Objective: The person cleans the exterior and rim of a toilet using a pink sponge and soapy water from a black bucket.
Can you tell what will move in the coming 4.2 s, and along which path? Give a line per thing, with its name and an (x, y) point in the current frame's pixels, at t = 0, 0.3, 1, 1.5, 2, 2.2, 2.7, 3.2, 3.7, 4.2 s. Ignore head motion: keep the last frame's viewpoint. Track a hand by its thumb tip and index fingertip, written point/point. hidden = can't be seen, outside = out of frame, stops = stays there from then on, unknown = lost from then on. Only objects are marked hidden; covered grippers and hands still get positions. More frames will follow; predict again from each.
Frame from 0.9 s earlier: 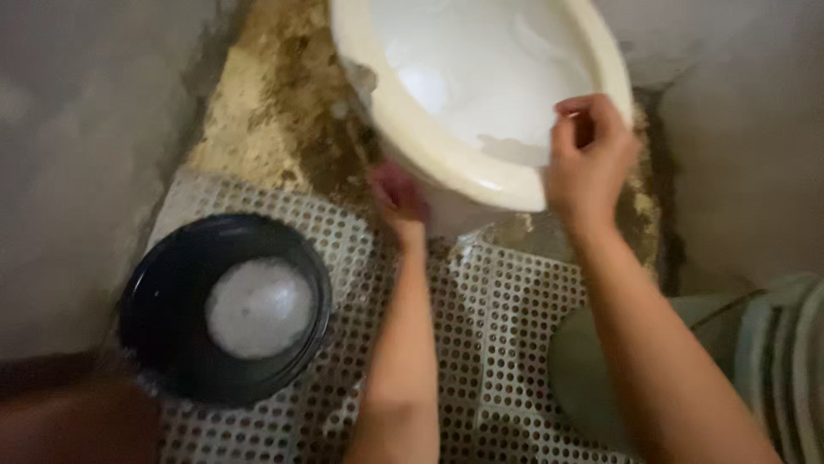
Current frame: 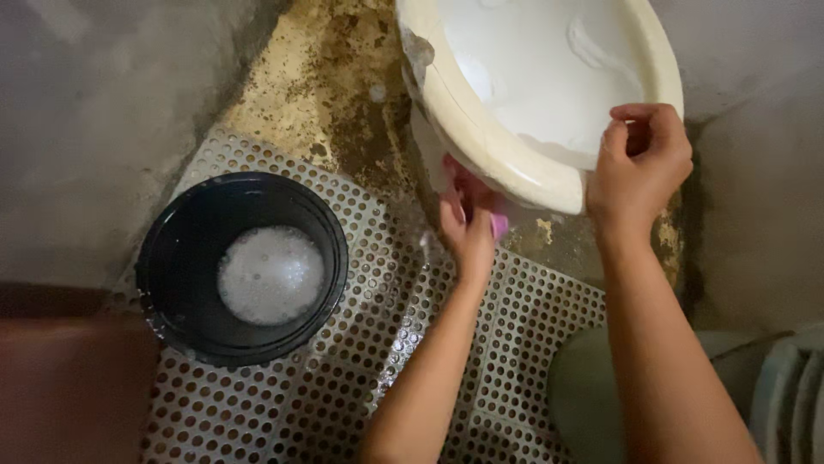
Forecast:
pink scrubbing sponge: (476, 200) (451, 228) (442, 193) (445, 214) (428, 186) (461, 181) (441, 202) (438, 165) (467, 206) (425, 206)
left hand: (488, 215)/(453, 174) (463, 225)/(423, 208) (455, 219)/(419, 198) (454, 215)/(434, 200) (430, 164)/(421, 154) (453, 164)/(443, 149) (451, 194)/(413, 180) (439, 146)/(410, 129) (475, 216)/(444, 194) (444, 203)/(423, 173)

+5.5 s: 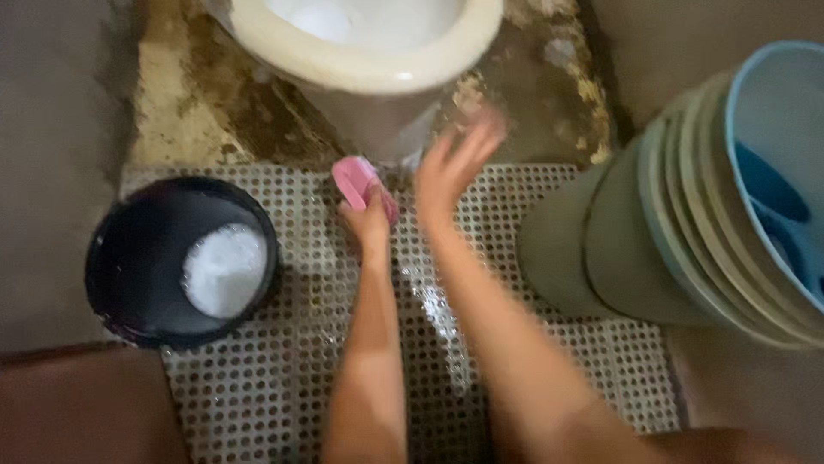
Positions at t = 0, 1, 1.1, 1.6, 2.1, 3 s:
pink scrubbing sponge: (362, 184) (409, 145) (388, 169) (399, 155) (362, 184) (397, 144)
black bucket: (183, 263) (183, 263) (166, 260) (250, 235) (280, 237) (292, 216)
left hand: (377, 188)/(363, 201) (156, 271)/(87, 222) (127, 274)/(50, 238) (178, 217)/(166, 185) (247, 199)/(234, 171) (231, 168)/(227, 208)
right hand: (452, 129)/(486, 112) (398, 146)/(418, 149) (384, 154)/(405, 160) (387, 146)/(403, 143) (347, 209)/(380, 170) (371, 164)/(415, 152)

